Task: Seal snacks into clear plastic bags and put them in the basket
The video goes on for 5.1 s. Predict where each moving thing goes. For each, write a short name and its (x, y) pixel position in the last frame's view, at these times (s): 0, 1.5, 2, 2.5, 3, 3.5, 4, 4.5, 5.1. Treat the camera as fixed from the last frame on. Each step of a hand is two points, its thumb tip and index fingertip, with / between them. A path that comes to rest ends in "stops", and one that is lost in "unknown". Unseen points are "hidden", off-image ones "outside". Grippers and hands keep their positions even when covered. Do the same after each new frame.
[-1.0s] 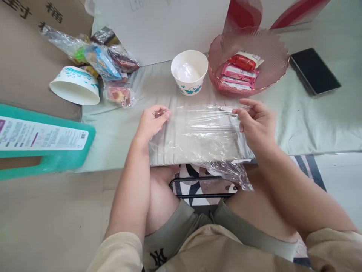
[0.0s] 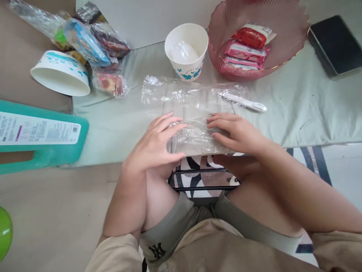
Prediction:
clear plastic wrap sheet: (193, 115) (204, 107) (202, 117) (203, 119) (203, 119) (201, 122) (193, 162) (203, 121) (215, 109)
left hand: (180, 150)/(185, 133) (163, 110)/(158, 116) (170, 108)/(163, 101) (170, 115)/(169, 101) (167, 113)/(166, 102) (175, 117)/(171, 93) (181, 169)/(186, 130) (197, 117)/(195, 112) (200, 118)/(201, 99)
right hand: (213, 135)/(205, 131) (250, 93)/(254, 99) (234, 103)/(239, 114) (231, 112)/(242, 92) (243, 102)/(255, 83) (240, 112)/(242, 88) (199, 160)/(194, 152) (211, 115)/(214, 116) (225, 114)/(223, 124)

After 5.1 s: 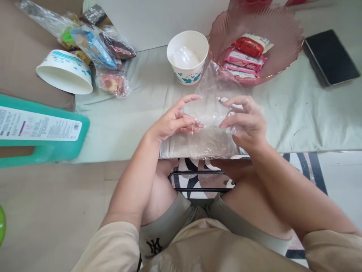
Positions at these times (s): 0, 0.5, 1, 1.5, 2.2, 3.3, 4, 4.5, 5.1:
clear plastic wrap sheet: (212, 113) (201, 122) (200, 123) (206, 125) (207, 116) (202, 137) (206, 128) (167, 92) (188, 54)
left hand: (198, 121)/(200, 103) (176, 89)/(183, 112) (184, 117)/(183, 103) unknown
right hand: (221, 118)/(219, 128) (214, 127)/(207, 129) (229, 115)/(225, 103) (215, 116)/(221, 102) (214, 115)/(212, 115) (204, 134)/(208, 133) (221, 119)/(216, 126) (215, 124)/(216, 115) (213, 130)/(210, 128)

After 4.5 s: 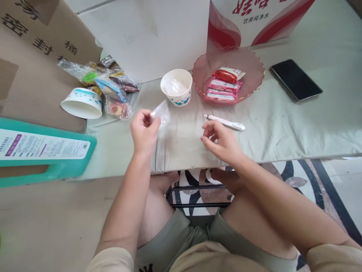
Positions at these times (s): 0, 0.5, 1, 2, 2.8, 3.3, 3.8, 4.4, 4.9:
clear plastic wrap sheet: (161, 115) (179, 84) (177, 86) (175, 82) stops
clear plastic wrap sheet: (119, 110) (119, 110) (119, 110) (119, 110) (180, 132) (183, 133) (190, 136) (182, 138) (184, 142)
pink snack packet: (118, 110) (118, 110) (118, 110) (118, 110) (179, 134) (183, 136) (185, 136) (178, 137) (181, 142)
left hand: (162, 117)/(153, 118) (173, 91)/(176, 88) (177, 71)/(178, 69) (111, 140)/(108, 144) unknown
right hand: (202, 139)/(202, 131) (202, 144)/(199, 143) (204, 143)/(203, 144) (129, 126)/(118, 113) (188, 153)/(187, 150) (188, 153)/(186, 148) (187, 146)/(191, 132) (189, 162)/(182, 148) (187, 156)/(190, 153)

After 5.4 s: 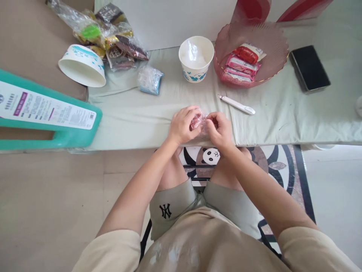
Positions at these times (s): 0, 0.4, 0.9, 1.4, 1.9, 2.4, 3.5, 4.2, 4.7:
clear plastic wrap sheet: (200, 123) (202, 123) (203, 124) (203, 124) (202, 123) (205, 121) (200, 125) (199, 139) (195, 142)
white utility knife: (238, 105) (234, 103) (224, 120) (220, 120) (215, 160) (240, 114) stops
left hand: (201, 126)/(201, 114) (199, 122)/(198, 110) (199, 118)/(200, 110) (201, 119)/(199, 113) (201, 119)/(198, 112) (199, 115)/(192, 113) (180, 114)/(181, 116) (177, 143)/(179, 145) (182, 111)/(184, 105)
right hand: (206, 121)/(207, 123) (234, 112)/(235, 105) (226, 120)/(220, 118) (207, 113)/(209, 115) (209, 158)/(209, 156) (245, 108)/(239, 105) (223, 117)/(218, 112) (226, 142)/(219, 139) (197, 130)/(194, 116)

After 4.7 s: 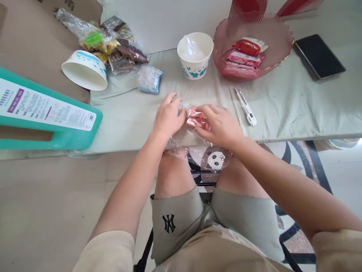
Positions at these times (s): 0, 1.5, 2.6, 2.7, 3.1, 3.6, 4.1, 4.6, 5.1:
clear plastic wrap sheet: (198, 140) (208, 135) (196, 137) (197, 136) (217, 126) (226, 134) (210, 123) (210, 130) (207, 138)
pink snack packet: (196, 119) (246, 55) stops
left hand: (182, 107)/(184, 102) (177, 99)/(179, 102) (180, 90)/(177, 91) (172, 87)/(170, 87) (186, 126)/(190, 81) (224, 114)/(234, 105) (179, 140)/(177, 132) (170, 133)/(168, 139) (171, 129)/(168, 135)
right hand: (199, 125)/(195, 111) (290, 21)/(277, 13) (236, 156)/(236, 159) (238, 155)/(238, 157) (238, 162)/(238, 165) (241, 169)/(242, 174) (251, 150)/(246, 157) (260, 137)/(252, 144) (248, 136)/(248, 132)

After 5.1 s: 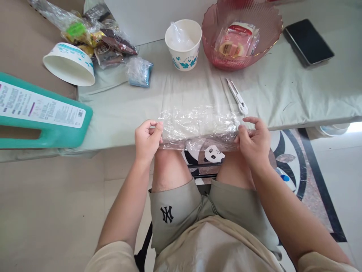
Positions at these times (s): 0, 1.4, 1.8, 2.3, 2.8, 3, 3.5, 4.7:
clear plastic wrap sheet: (199, 130) (198, 139) (202, 144) (201, 158) (204, 152) (207, 150) (205, 155) (204, 155)
left hand: (162, 122)/(159, 129) (174, 131)/(183, 129) (193, 140)/(194, 136) (187, 143)/(195, 146) (191, 150)/(193, 139) (198, 152)/(199, 143) (193, 151)/(195, 148) (207, 155)/(204, 154)
right hand: (239, 126)/(240, 122) (199, 131)/(204, 137) (209, 143)/(205, 140) (216, 148)/(214, 154) (210, 156)/(212, 132) (216, 146)/(217, 132) (215, 148)/(215, 148) (209, 154)/(205, 150)

